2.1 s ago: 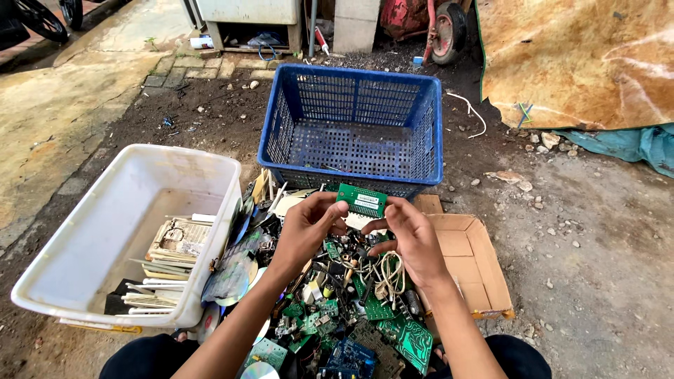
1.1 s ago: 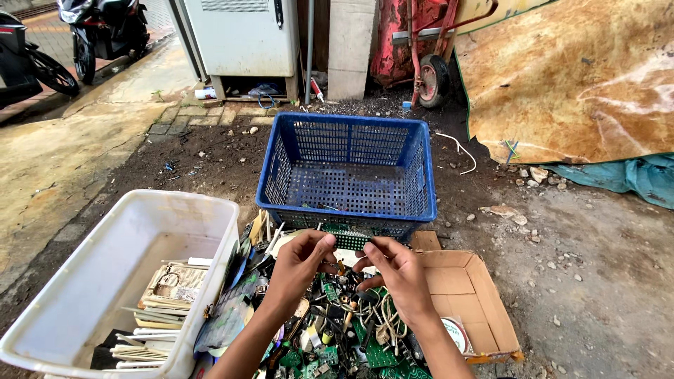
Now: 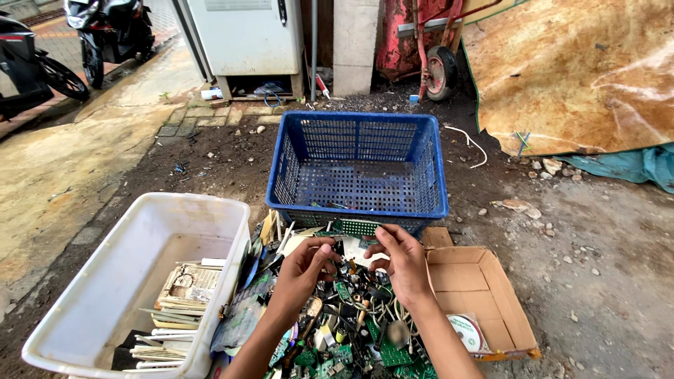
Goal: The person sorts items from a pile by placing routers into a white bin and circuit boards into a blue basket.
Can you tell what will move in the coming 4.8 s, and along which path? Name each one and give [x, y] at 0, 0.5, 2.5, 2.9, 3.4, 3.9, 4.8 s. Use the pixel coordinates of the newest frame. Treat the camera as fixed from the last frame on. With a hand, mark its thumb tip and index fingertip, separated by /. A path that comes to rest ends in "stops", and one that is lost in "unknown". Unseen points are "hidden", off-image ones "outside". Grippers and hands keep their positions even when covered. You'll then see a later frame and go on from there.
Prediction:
small green circuit board with white label: [359, 227] [354, 205] hidden hidden hidden hidden hidden
left hand: [328, 248]/[337, 243] [306, 246]/[315, 243] [319, 261]/[324, 259] [312, 256]/[319, 254] [302, 258]/[311, 255] [297, 258]/[306, 255] [296, 258]/[305, 256]
right hand: [378, 233]/[375, 231] [365, 210]/[364, 207] [372, 213]/[376, 209] [343, 297]/[345, 303] outside/[344, 373] outside/[343, 366] [344, 369]/[325, 345]

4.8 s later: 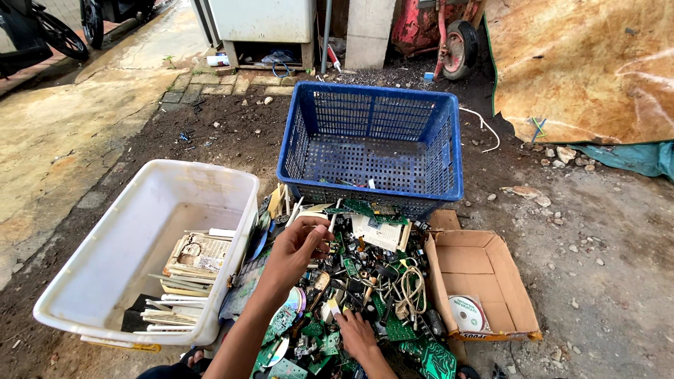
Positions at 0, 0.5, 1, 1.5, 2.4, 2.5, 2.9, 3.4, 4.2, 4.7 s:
small green circuit board: hidden hidden [348, 236] [347, 222] [389, 231] [392, 229] [395, 228] [405, 234] [392, 195] [388, 187]
left hand: [322, 227]/[331, 226] [323, 227]/[331, 227] [324, 225]/[326, 218] [337, 230]/[335, 221] [376, 234]/[376, 220] [379, 235]/[377, 221] [374, 230]/[379, 223] [379, 235]/[389, 237] [326, 252]/[320, 235] [306, 246]/[301, 238]
right hand: [352, 339]/[334, 315] [350, 331]/[345, 322] [360, 240]/[358, 242] [358, 227]/[360, 222] [409, 227]/[405, 222] [411, 227]/[408, 221] [411, 242]/[416, 234] [419, 247]/[425, 243] [403, 196]/[405, 192] [395, 183]/[396, 183]

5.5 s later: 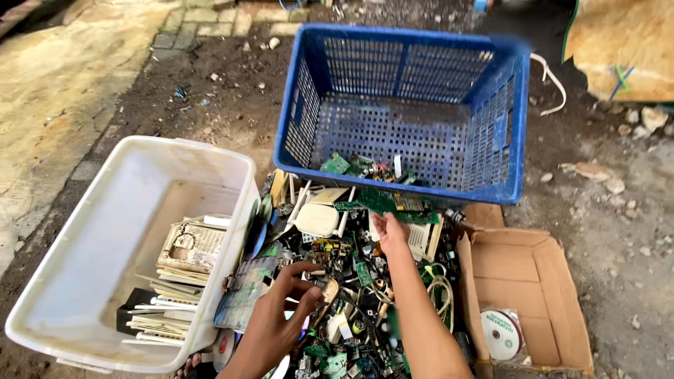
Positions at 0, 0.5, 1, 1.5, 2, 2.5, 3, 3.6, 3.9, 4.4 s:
large green circuit board: [376, 201] [373, 234] [397, 309] [401, 328] [401, 331] outside outside [396, 217] [381, 160] [361, 165]
left hand: [319, 291]/[317, 271] [329, 271]/[320, 251] [352, 303]/[359, 276] [354, 316]/[355, 290] [355, 319]/[352, 297] [340, 341]/[353, 354] [339, 341]/[349, 341] [337, 276]/[321, 250] [321, 267]/[308, 243] [304, 258]/[295, 239]
right hand: [383, 215]/[382, 215] [395, 257]/[396, 256] [444, 323]/[443, 294] [442, 331]/[444, 310] [438, 335]/[448, 318] [471, 348]/[468, 363] [458, 351]/[454, 365] [421, 225]/[420, 224] [399, 164]/[400, 167] [378, 166]/[377, 154]

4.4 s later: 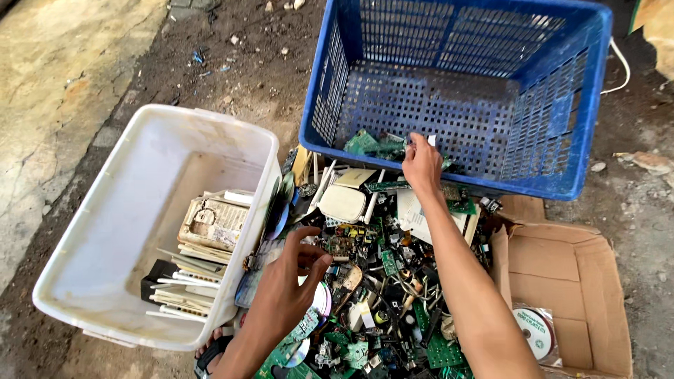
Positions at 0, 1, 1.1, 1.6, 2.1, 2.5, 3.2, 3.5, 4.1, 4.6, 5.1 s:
white router with two antennas: [342, 203] [343, 251] [348, 268] [409, 372] outside outside outside outside outside outside [89, 338]
left hand: [331, 258]/[320, 235] [326, 261]/[312, 238] [324, 258]/[307, 236] [350, 331]/[347, 283] [352, 332]/[359, 291] [342, 344]/[367, 315] [348, 336]/[365, 322] [339, 361]/[353, 303] outside/[284, 358] [136, 350]/[119, 325] [125, 309]/[119, 285]
right hand: [411, 149]/[411, 135] [369, 250]/[380, 249] [383, 263]/[389, 256] [474, 354]/[466, 316] outside/[502, 336] outside/[476, 327] [492, 363]/[475, 344] outside/[503, 330] outside/[404, 351] outside [182, 328]/[142, 272]

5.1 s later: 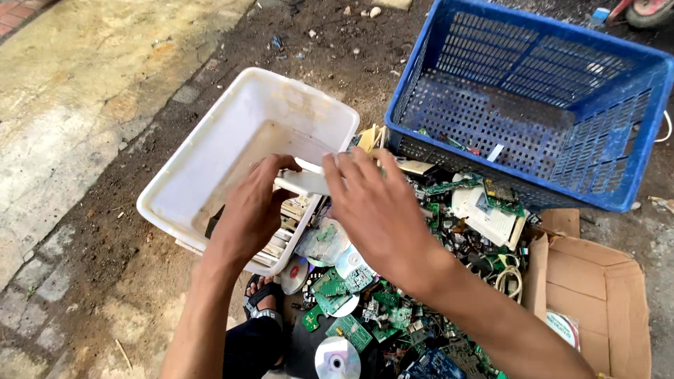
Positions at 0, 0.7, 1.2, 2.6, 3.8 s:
white router with two antennas: [306, 182] [293, 140] [302, 155] [335, 168] [335, 168]
left hand: [282, 193]/[291, 169] [316, 240]/[316, 244] [336, 272]/[327, 268] [398, 274]/[396, 248] [504, 277]/[498, 267]
right hand: [332, 211]/[323, 157] [301, 141]/[299, 142] [308, 171]/[309, 157] [448, 271]/[441, 260] [549, 299]/[541, 283]

